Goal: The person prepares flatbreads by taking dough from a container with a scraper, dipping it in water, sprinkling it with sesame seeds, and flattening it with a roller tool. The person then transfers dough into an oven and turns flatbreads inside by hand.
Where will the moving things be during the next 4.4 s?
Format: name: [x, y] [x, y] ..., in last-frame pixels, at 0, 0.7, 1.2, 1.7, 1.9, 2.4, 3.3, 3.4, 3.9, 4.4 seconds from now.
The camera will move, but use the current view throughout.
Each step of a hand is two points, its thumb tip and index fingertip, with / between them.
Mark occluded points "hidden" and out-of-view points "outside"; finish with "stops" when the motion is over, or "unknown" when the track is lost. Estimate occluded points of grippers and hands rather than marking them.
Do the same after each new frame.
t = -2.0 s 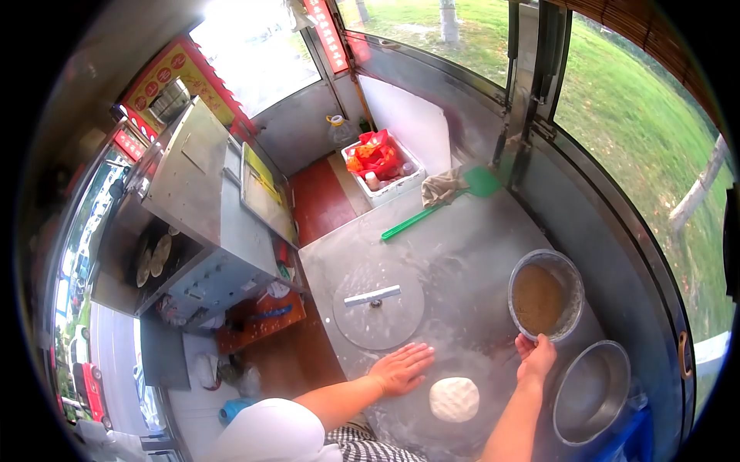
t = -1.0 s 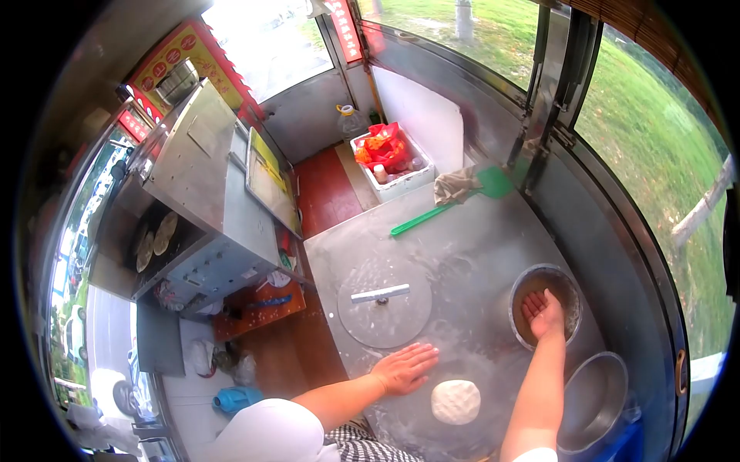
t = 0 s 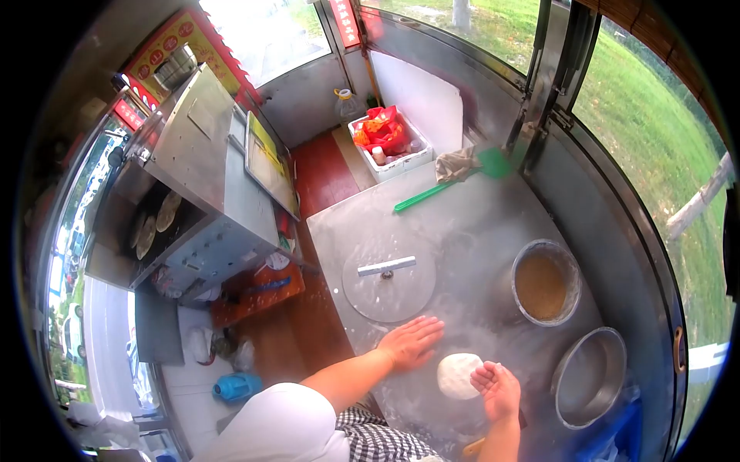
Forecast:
left hand: [431, 351]/[441, 331] [430, 351]/[441, 331] [431, 348]/[444, 330] [431, 350]/[444, 331] [431, 349]/[444, 330] [474, 379]/[489, 358] [459, 420]/[482, 398] [468, 413]/[491, 389] [469, 386]/[485, 359] [459, 421]/[482, 395]
right hand: [500, 365]/[487, 365] [475, 371]/[461, 371] [465, 369]/[452, 368] [486, 360]/[474, 355] [468, 368]/[453, 364] [500, 399]/[487, 392] [498, 430]/[488, 422] [498, 430]/[487, 423] [500, 433]/[490, 425] [497, 424]/[486, 416]

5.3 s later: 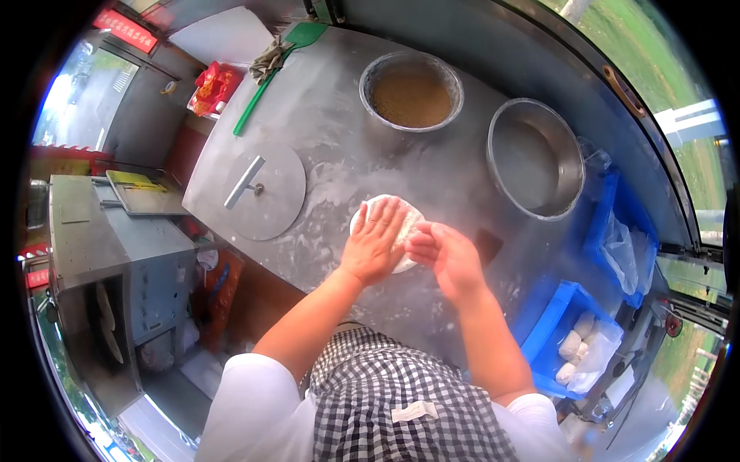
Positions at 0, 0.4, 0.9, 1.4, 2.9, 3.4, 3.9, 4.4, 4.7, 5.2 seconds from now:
round metal press with T-handle: [259, 189] [259, 189] [259, 189] [259, 189] [259, 189] [259, 189] [259, 189] [261, 192] [276, 193] [390, 237]
scraper with wooden handle: [484, 255] [484, 255] [484, 255] [484, 255] [484, 255] [484, 255] [484, 255] [484, 255] [492, 266] [506, 268]
left hand: [403, 249]/[401, 212] [408, 293]/[410, 257] [380, 278]/[371, 236] [361, 255]/[348, 219] [335, 251]/[328, 227] [334, 250]/[328, 226] [332, 250]/[324, 224] [251, 189]/[241, 174] [268, 192]/[261, 187] [391, 241]/[385, 232]
right hand: [436, 225]/[418, 225] [425, 228]/[418, 225] [402, 234]/[406, 215] [369, 238]/[382, 200] [474, 150]/[470, 146] [519, 166]/[519, 163] [397, 226]/[398, 216] [447, 248]/[463, 232] [471, 272]/[487, 252] [474, 267]/[492, 248]

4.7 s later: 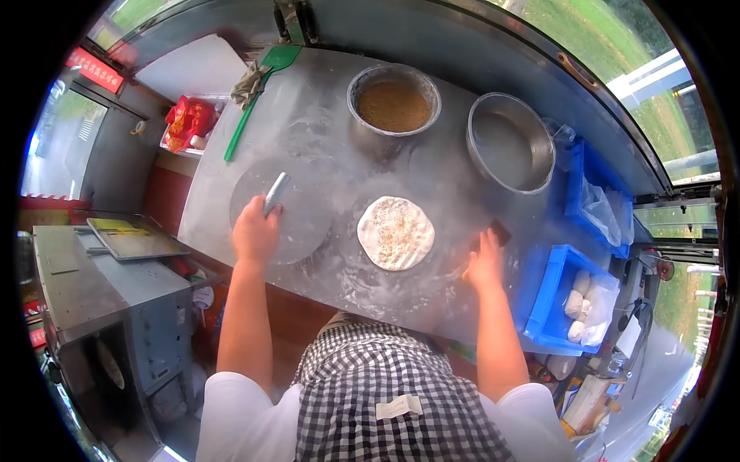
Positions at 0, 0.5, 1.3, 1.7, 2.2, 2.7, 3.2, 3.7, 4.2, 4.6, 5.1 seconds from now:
round metal press with T-handle: [281, 210] [398, 234] [395, 238] [396, 234] [396, 233] [398, 238] [398, 236] [396, 236] stops
left hand: [278, 208]/[269, 204] [403, 235]/[396, 227] [391, 225]/[380, 192] unknown
right hand: [473, 254]/[483, 233] [476, 247]/[488, 227] [408, 223]/[416, 197] [405, 221]/[416, 193] [404, 218]/[415, 188] [405, 220]/[417, 194] [407, 219]/[416, 195] [407, 221]/[414, 195] [403, 219]/[414, 194] [404, 220]/[415, 193] [405, 229]/[417, 197]

